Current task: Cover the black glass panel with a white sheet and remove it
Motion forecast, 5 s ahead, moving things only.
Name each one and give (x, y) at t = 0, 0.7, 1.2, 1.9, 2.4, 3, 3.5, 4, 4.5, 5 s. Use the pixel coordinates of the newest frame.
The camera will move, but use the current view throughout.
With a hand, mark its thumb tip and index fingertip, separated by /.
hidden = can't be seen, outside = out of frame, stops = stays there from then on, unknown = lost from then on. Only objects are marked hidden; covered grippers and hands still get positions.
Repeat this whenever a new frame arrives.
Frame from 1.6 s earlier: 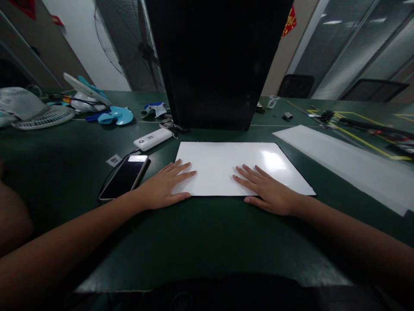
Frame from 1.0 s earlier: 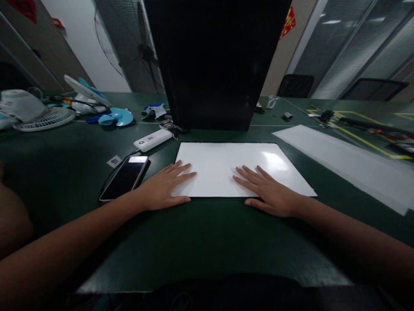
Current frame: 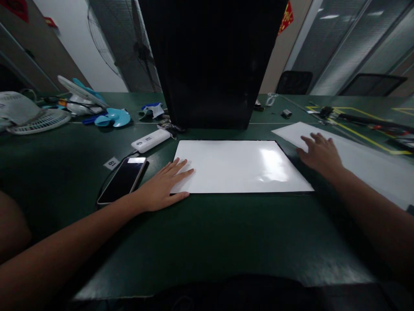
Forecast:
matte white sheet: (346, 158) (353, 159) (264, 158) (244, 166) (235, 166) stops
matte white sheet: hidden hidden (350, 155) (350, 155) (350, 155) (350, 155) (350, 155) (355, 157) (356, 160) (331, 137)
right hand: (296, 148)/(301, 137) (314, 151)/(315, 150) (261, 182)/(248, 175) (290, 151)/(294, 152) (286, 152)/(288, 150) (282, 154)/(284, 153) (307, 150)/(319, 145) (309, 150)/(314, 150) (316, 150)/(315, 148) (323, 142)/(324, 140)

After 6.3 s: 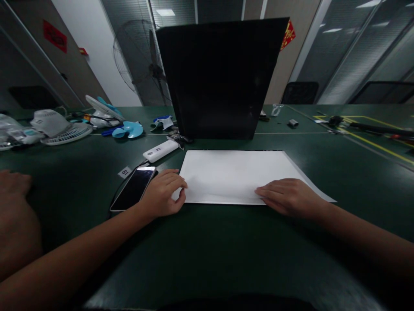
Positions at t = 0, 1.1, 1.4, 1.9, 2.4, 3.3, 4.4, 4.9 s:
matte white sheet: (241, 176) (245, 166) (239, 169) (239, 176) stops
left hand: (182, 192)/(187, 191) (188, 190)/(188, 172) (193, 204)/(191, 184) (193, 205)/(183, 194) (192, 203)/(185, 187) (193, 205)/(194, 184) (192, 202)/(194, 174) (192, 208)/(194, 175)
right hand: (267, 199)/(256, 195) (273, 183)/(266, 175) (270, 189)/(261, 183) (266, 198)/(255, 193) (265, 203)/(253, 199) (264, 207)/(253, 200) unknown

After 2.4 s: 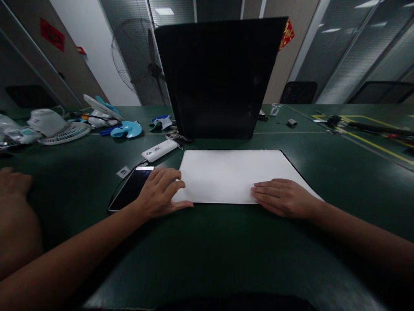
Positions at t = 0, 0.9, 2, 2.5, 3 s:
left hand: (191, 203)/(183, 187) (191, 204)/(193, 183) (191, 202)/(193, 174) (190, 208)/(193, 175) unknown

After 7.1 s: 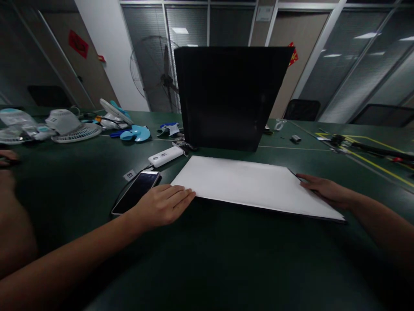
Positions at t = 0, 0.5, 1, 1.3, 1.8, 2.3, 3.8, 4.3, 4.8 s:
black glass panel: hidden (291, 246) (328, 234) hidden hidden hidden (322, 207) (269, 207) (243, 191)
matte white sheet: (246, 184) (294, 213) (333, 206) (350, 201) (366, 203) (383, 204) (358, 176) (352, 175) (347, 173)
left hand: (188, 199)/(195, 196) (213, 215)/(226, 210) (255, 200)/(265, 197) (276, 197)/(287, 199) (294, 193)/(292, 193) (293, 189)/(300, 188) (276, 207)/(296, 207) (202, 251)/(233, 230) (184, 229)/(214, 212)

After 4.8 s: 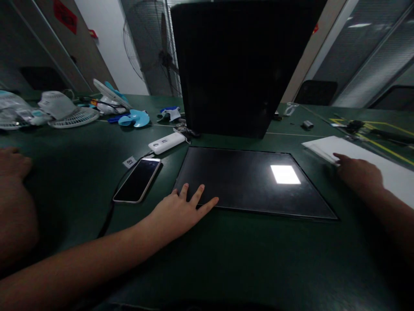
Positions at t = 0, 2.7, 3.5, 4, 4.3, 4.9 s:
glossy white sheet: hidden hidden (380, 171) (380, 171) (388, 175) (392, 180)
matte white sheet: hidden hidden (244, 175) (250, 177) (251, 183) (251, 183)
matte white sheet: (365, 162) (249, 178) hidden hidden hidden hidden
left hand: (187, 217)/(218, 200) (208, 206)/(209, 188) (200, 196)/(217, 190) (198, 196)/(214, 189) (208, 203)/(218, 189) (210, 205)/(215, 190)

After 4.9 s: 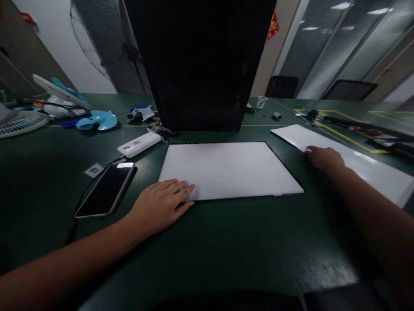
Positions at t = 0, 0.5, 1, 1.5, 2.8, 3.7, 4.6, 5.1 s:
glossy white sheet: (336, 155) (335, 156) (330, 156) (329, 154) (261, 162) (247, 165) (230, 167) (218, 171)
left hand: (190, 202)/(194, 187) (190, 203)/(192, 186) (189, 207)/(199, 188) (189, 209)/(199, 189) (189, 209)/(199, 190) (190, 213)/(200, 191) (191, 216)/(201, 192) (188, 210)/(200, 194)
right hand: (305, 152)/(309, 150) (304, 151)/(310, 146) (298, 151)/(305, 148) (300, 151)/(305, 146) (264, 163)/(259, 149) (286, 151)/(293, 148) (272, 153)/(276, 152) (263, 160)/(268, 157)

